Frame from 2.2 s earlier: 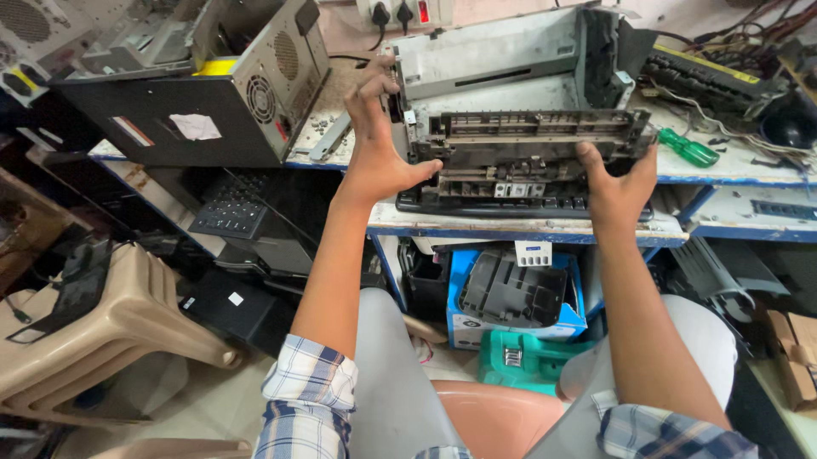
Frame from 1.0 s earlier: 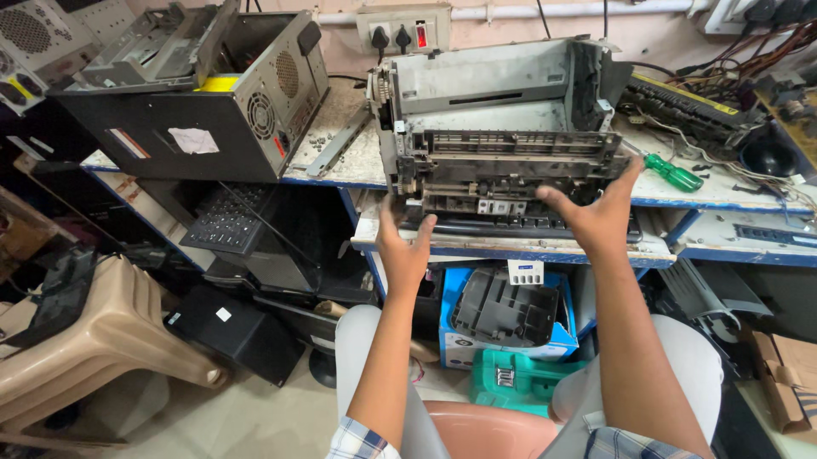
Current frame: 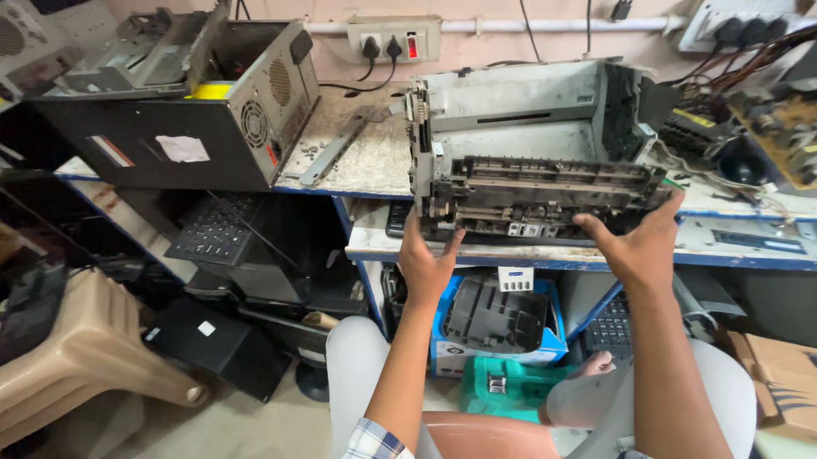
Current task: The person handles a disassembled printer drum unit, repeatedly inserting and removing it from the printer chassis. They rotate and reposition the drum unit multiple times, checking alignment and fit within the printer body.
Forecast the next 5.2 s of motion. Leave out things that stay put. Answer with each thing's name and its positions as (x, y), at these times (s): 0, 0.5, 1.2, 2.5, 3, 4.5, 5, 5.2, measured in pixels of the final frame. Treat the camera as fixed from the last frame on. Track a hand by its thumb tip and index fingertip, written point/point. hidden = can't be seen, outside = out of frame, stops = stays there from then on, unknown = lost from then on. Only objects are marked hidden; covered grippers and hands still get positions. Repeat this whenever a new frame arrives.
black printer drum and roller assembly: (549, 199) (551, 206) (555, 224) (541, 209) (540, 211) (535, 205) (550, 209) (558, 202)
gray printer chassis: (530, 120) (528, 131) (532, 136) (529, 136) stops
right hand: (578, 219)/(670, 186) (578, 227)/(663, 202) (577, 244)/(663, 235) (570, 225)/(651, 205) (577, 231)/(663, 194) (451, 179)/(463, 167) (449, 181)/(461, 173) (449, 175)/(461, 166)

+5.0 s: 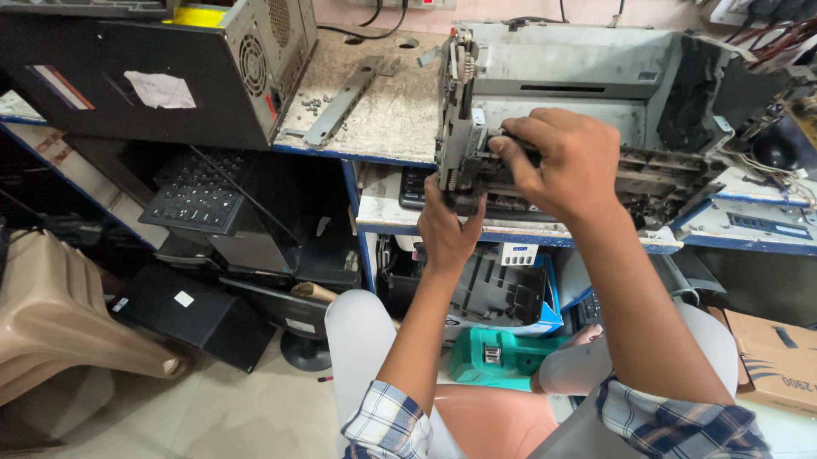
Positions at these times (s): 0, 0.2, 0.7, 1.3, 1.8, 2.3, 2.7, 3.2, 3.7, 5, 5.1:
black printer drum and roller assembly: (610, 179) (621, 171) (615, 163) (619, 178) (568, 175) (558, 165) (559, 164) (557, 163) (555, 160) (553, 154) (553, 163)
gray printer chassis: (574, 93) (576, 88) (575, 89) (572, 88) (557, 86) (563, 87) (560, 89) (562, 89) (557, 88) stops
left hand: (484, 195)/(446, 170) (487, 199)/(446, 171) (488, 196)/(448, 172) (485, 190)/(442, 171) (474, 193)/(418, 172) (469, 202)/(405, 178) (471, 198)/(413, 176) (478, 197)/(421, 171) (477, 196)/(432, 184) (475, 190)/(410, 170) (477, 189)/(414, 170)
right hand: (497, 141)/(510, 132) (498, 134)/(512, 123) (494, 133)/(508, 123) (503, 152)/(516, 115) (679, 190)/(709, 189) (672, 157)/(718, 162) (671, 163)/(709, 167) (619, 210)/(712, 153) (619, 202)/(710, 156) (624, 212)/(656, 188) (623, 213)/(653, 192)

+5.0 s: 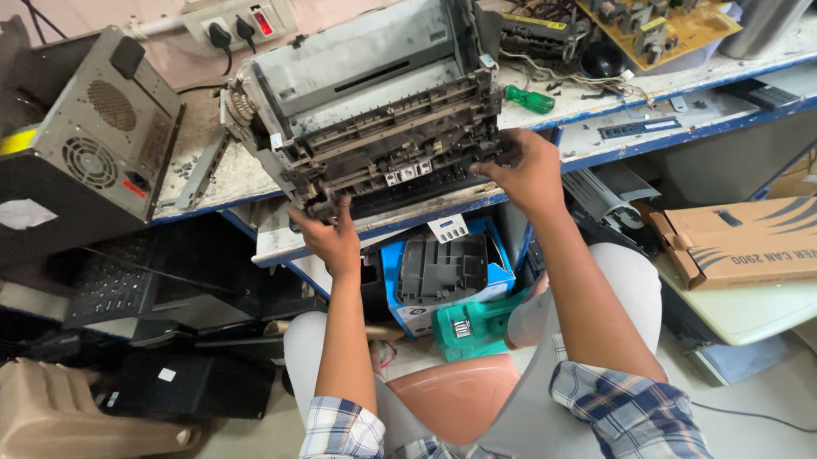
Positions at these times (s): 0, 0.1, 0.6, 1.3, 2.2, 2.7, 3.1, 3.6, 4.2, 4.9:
black printer drum and roller assembly: (398, 143) (401, 151) (395, 154) (387, 141) (375, 148) (375, 140) (373, 141) (372, 140) (380, 145) (398, 134)
left hand: (348, 197)/(288, 200) (349, 196)/(292, 198) (345, 202)/(294, 199) (432, 188)/(437, 114) (427, 188)/(437, 112) (425, 185)/(431, 113) (426, 187)/(433, 118) (422, 185)/(429, 114) (421, 188)/(426, 118) (312, 213)/(310, 197)
right hand: (475, 172)/(494, 141) (472, 174)/(491, 146) (476, 163)/(489, 153) (465, 172)/(495, 158) (464, 194)/(493, 162) (488, 177)/(492, 162) (489, 168)/(490, 151) (491, 168)/(490, 153) (451, 189)/(483, 160) (466, 160)/(491, 138)

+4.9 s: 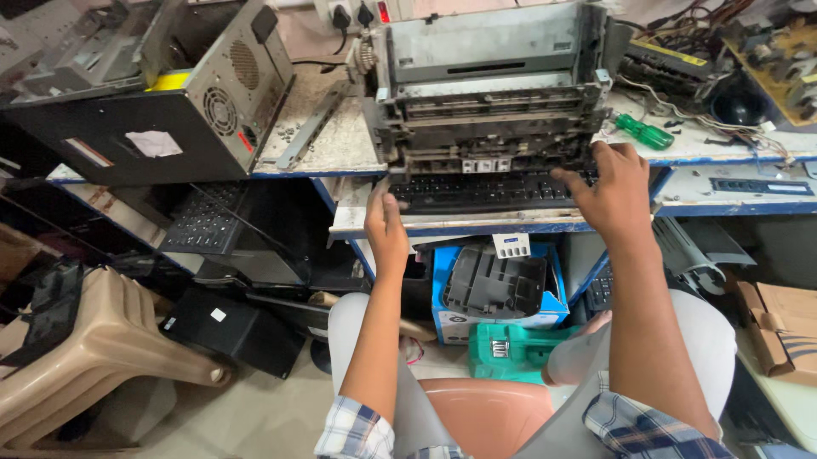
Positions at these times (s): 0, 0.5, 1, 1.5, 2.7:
black printer drum and roller assembly: (490, 131) (502, 123) (515, 129) (515, 139) (511, 143)
left hand: (388, 191)/(388, 176) (415, 178)/(389, 152) (432, 197)/(403, 174) (442, 210)/(407, 187) (442, 213)/(412, 199)
right hand: (554, 172)/(587, 154) (565, 165)/(595, 153) (580, 158)/(610, 144) (582, 159)/(613, 154) (509, 181)/(499, 192)

